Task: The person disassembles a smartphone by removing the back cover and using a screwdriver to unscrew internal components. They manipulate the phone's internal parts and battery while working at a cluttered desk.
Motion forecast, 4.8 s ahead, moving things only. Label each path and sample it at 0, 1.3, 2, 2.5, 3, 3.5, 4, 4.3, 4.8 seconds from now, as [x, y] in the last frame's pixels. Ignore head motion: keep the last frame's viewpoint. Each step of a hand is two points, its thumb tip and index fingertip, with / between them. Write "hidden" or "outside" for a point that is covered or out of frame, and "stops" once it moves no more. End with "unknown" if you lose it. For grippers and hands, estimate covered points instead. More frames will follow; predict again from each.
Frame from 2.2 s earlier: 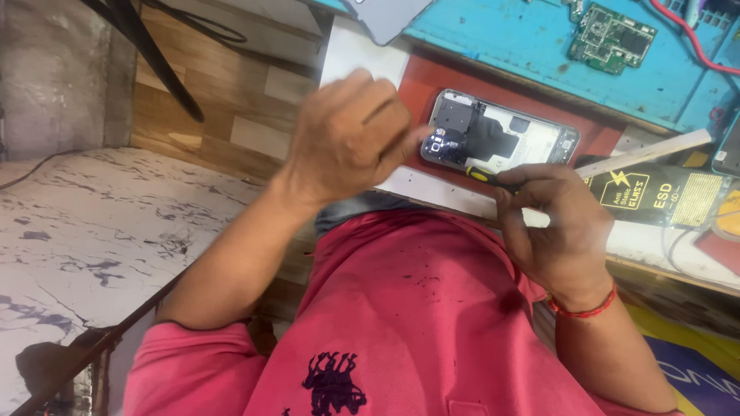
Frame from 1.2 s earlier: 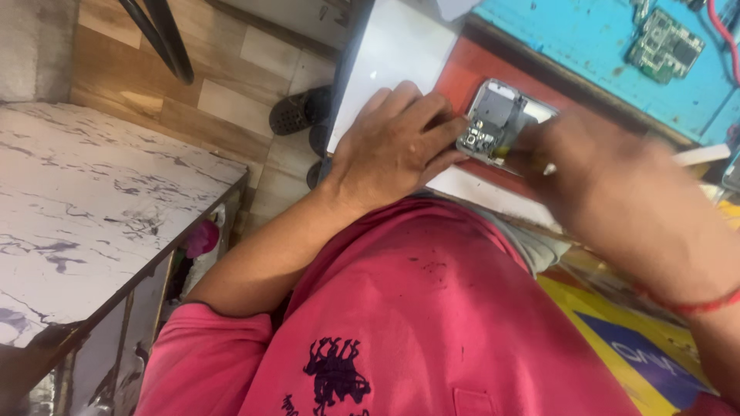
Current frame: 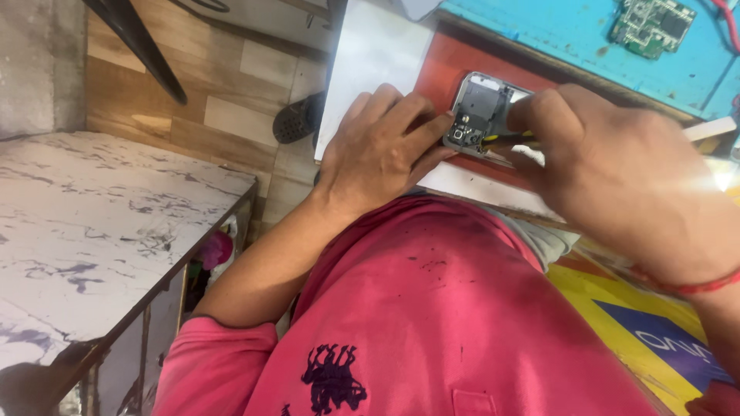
black and yellow screwdriver: [506, 139] [578, 168] [560, 154] [541, 153] [518, 147] [483, 126] [484, 116] stops
opened smartphone with exposed internals: [515, 125] [534, 137] [532, 135] [523, 135] [523, 135] [513, 125] stops
left hand: [450, 156]/[449, 122] [457, 153]/[451, 153] [463, 145]/[456, 137] unknown
right hand: [524, 165]/[525, 133] [583, 177]/[618, 172] [567, 165]/[605, 168] [549, 162]/[586, 167] [526, 157]/[554, 160] [500, 152]/[509, 129] [517, 141]/[507, 116] [508, 136]/[503, 107] [504, 138]/[505, 110]

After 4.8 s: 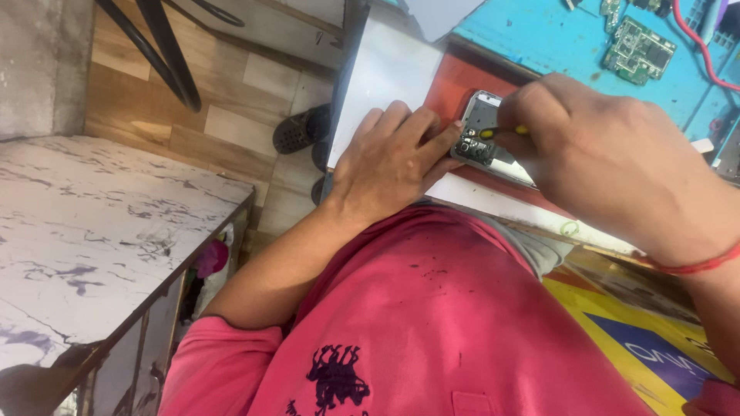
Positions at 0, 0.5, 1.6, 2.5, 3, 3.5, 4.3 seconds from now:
black and yellow screwdriver: [502, 133] [514, 141] [516, 172] hidden hidden [484, 133] [472, 146]
opened smartphone with exposed internals: [519, 142] [529, 146] [535, 152] [501, 141] [494, 140] [500, 144] [506, 142]
left hand: [457, 166]/[457, 131] [460, 156]/[465, 136] [449, 8]/[441, 2] [450, 169]/[449, 139] [449, 169]/[453, 135] stops
right hand: [516, 156]/[517, 131] [536, 165]/[529, 146] [522, 176]/[550, 176] [497, 171]/[498, 149] [486, 164]/[491, 140] [485, 150]/[507, 122] [490, 159]/[497, 131]

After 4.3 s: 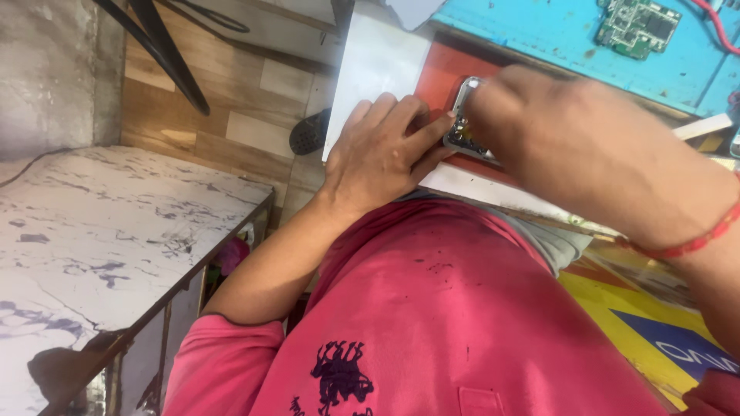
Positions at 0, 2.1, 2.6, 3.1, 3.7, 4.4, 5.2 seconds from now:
black and yellow screwdriver: [465, 131] [616, 195] [656, 208] [673, 144] [658, 136] [637, 173] [625, 145]
opened smartphone with exposed internals: [506, 127] [529, 142] [518, 137] [483, 127] [484, 135] [468, 137] [468, 143]
right hand: [485, 143]/[490, 114] [613, 201]/[644, 221] [658, 214]/[695, 231] [669, 138]/outside [657, 134]/[728, 152] [644, 146]/[640, 146] [605, 143]/[684, 160]

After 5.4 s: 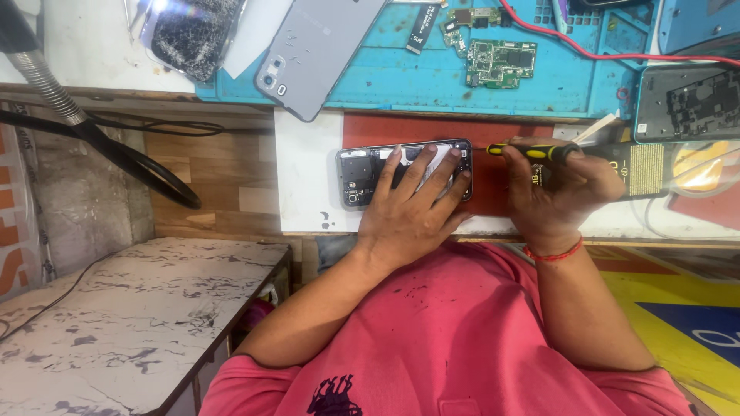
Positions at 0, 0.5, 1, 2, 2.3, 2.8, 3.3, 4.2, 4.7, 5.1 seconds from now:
black and yellow screwdriver: [523, 151] [502, 135] [496, 151] [496, 143] [488, 153] [503, 144] [518, 135] [578, 202] [568, 213] [535, 163]
opened smartphone with exposed internals: [405, 174] [407, 174] [405, 196] [402, 186] [405, 189] [412, 186] [407, 175] [395, 171] [408, 174] [408, 174]
left hand: [469, 214]/[461, 176] [465, 219]/[467, 181] [467, 242]/[463, 200] [467, 219]/[458, 185] [468, 219]/[460, 184] [454, 206]/[452, 187] [464, 165]/[461, 151] [449, 155]/[457, 131] [440, 155]/[437, 141] [284, 36]/[275, 25]
right hand: [506, 138]/[570, 143] [478, 155]/[497, 128] [492, 164]/[499, 151] [495, 161]/[497, 143] [491, 168]/[488, 134] [508, 171]/[493, 141] [534, 145]/[534, 127] [593, 216]/[622, 213] [580, 224]/[606, 229] [531, 173]/[561, 172]

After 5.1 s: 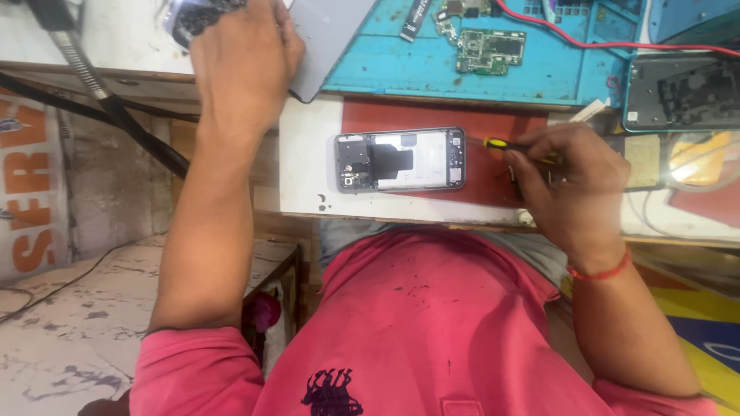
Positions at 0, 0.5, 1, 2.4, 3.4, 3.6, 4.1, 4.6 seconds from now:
black and yellow screwdriver: [513, 146] [488, 137] [453, 117] [462, 112] [521, 143] [528, 160] [498, 163] [485, 159]
opened smartphone with exposed internals: [400, 161] [400, 161] [395, 159] [390, 159] stops
left hand: [283, 24]/[275, 13] [353, 103]/[331, 116] [434, 184]/[435, 169] [434, 185]/[435, 170] [423, 137]/[427, 137] [421, 138]/[423, 136] [415, 133]/[410, 120] [260, 47]/[251, 29]
right hand: [511, 156]/[536, 153] [474, 139]/[495, 130] [464, 131]/[467, 108] [461, 129]/[464, 112] [543, 166]/[553, 165] [544, 177]/[557, 183] [509, 174]/[517, 178] [490, 174]/[500, 172]

